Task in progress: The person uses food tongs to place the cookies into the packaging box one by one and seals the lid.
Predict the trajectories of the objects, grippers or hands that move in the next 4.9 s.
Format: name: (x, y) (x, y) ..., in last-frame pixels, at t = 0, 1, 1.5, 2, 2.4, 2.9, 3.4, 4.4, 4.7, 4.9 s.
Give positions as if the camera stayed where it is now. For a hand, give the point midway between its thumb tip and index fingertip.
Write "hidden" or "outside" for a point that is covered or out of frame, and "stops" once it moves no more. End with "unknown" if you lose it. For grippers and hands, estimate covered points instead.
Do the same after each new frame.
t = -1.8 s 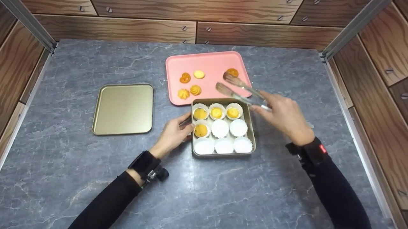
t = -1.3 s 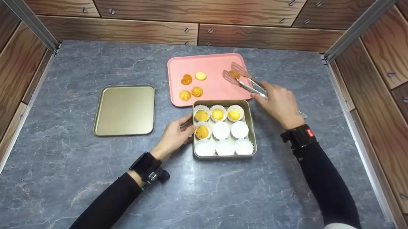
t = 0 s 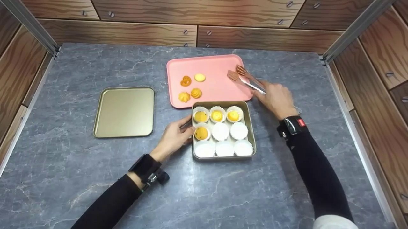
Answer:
metal food tongs: (257, 87) (259, 89) (263, 94) (264, 104) (263, 112) (262, 121) (262, 130) (258, 136) stops
brown pretzel-shaped cookie: (239, 73) (240, 74) (239, 77) (232, 85) (229, 94) (226, 106) (225, 119) (219, 130) stops
right hand: (260, 91) (263, 95) (266, 100) (268, 108) (266, 116) (265, 126) (265, 135) (260, 140) stops

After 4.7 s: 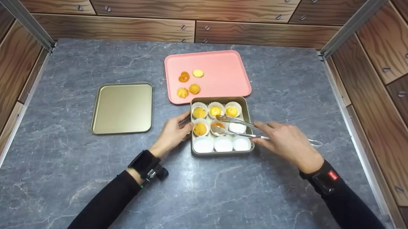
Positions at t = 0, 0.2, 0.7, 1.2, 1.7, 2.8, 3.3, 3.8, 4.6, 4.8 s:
metal food tongs: (256, 131) (256, 131) (254, 112) (244, 90) (234, 86) (233, 87) (238, 88) (246, 86) (257, 100) (261, 106)
golden swirl cookie: (194, 89) (194, 89) (194, 89) (194, 89) (194, 89) (203, 83) (208, 82) (214, 77) (220, 91) (221, 98)
right hand: (258, 135) (258, 135) (257, 117) (245, 96) (234, 93) (234, 94) (240, 94) (246, 93) (257, 106) (260, 111)

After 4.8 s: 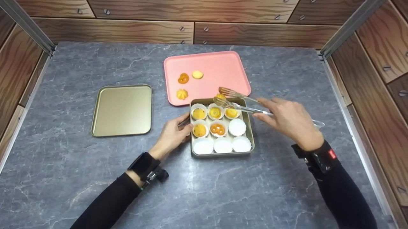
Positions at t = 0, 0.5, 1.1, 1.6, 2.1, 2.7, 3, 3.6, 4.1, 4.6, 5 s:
metal food tongs: (260, 107) (265, 117) (275, 125) (278, 128) (277, 130) (272, 130) (272, 130) (262, 119) (244, 100) (228, 91) (221, 88)
golden swirl cookie: (221, 99) (225, 108) (235, 117) (238, 121) (237, 125) (235, 126) stops
right hand: (259, 111) (264, 121) (274, 129) (277, 132) (275, 135) (272, 134) (271, 134) (263, 122) (247, 105) (233, 98) (224, 94)

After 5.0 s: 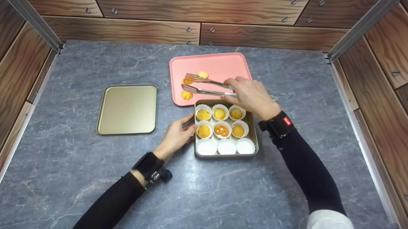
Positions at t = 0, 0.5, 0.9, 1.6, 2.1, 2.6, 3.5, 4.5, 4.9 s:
metal food tongs: (226, 90) (221, 91) (220, 90) (244, 89) (248, 92) (250, 91) (257, 92) (262, 95) (268, 96)
golden flower-shaped cookie: (187, 95) (187, 95) (190, 91) (213, 86) (216, 87) (218, 85) (226, 86) (233, 85) (236, 81)
right hand: (229, 96) (223, 97) (223, 98) (247, 98) (250, 100) (252, 99) (258, 101) (266, 101) (270, 101)

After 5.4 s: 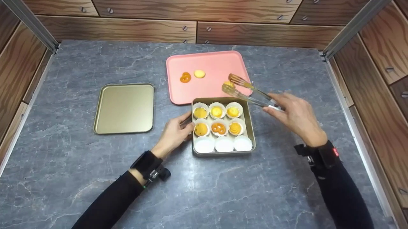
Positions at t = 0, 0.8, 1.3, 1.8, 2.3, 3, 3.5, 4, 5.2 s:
metal food tongs: (266, 101) (255, 124) (249, 140) (244, 143) (244, 143) (245, 143) (249, 113) (243, 87) (231, 79)
golden flower-shaped cookie: (229, 85) (217, 112) (208, 136) (203, 142) (203, 143) (203, 145) stops
right hand: (270, 106) (261, 130) (253, 144) (247, 147) (247, 147) (248, 146) (254, 119) (245, 92) (232, 87)

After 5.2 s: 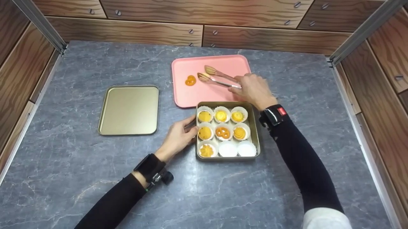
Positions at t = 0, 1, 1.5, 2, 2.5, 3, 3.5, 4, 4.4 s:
metal food tongs: (236, 83) (244, 89) (253, 97) (256, 107) (261, 117) (268, 126) (274, 136) (274, 144) (272, 145)
pale yellow round cookie: (205, 76) (212, 77) (219, 82) (217, 92) (223, 104) (227, 113) (228, 134) (229, 147) (228, 148)
right hand: (237, 91) (246, 98) (254, 102) (256, 111) (264, 122) (271, 131) (276, 141) (276, 149) (274, 150)

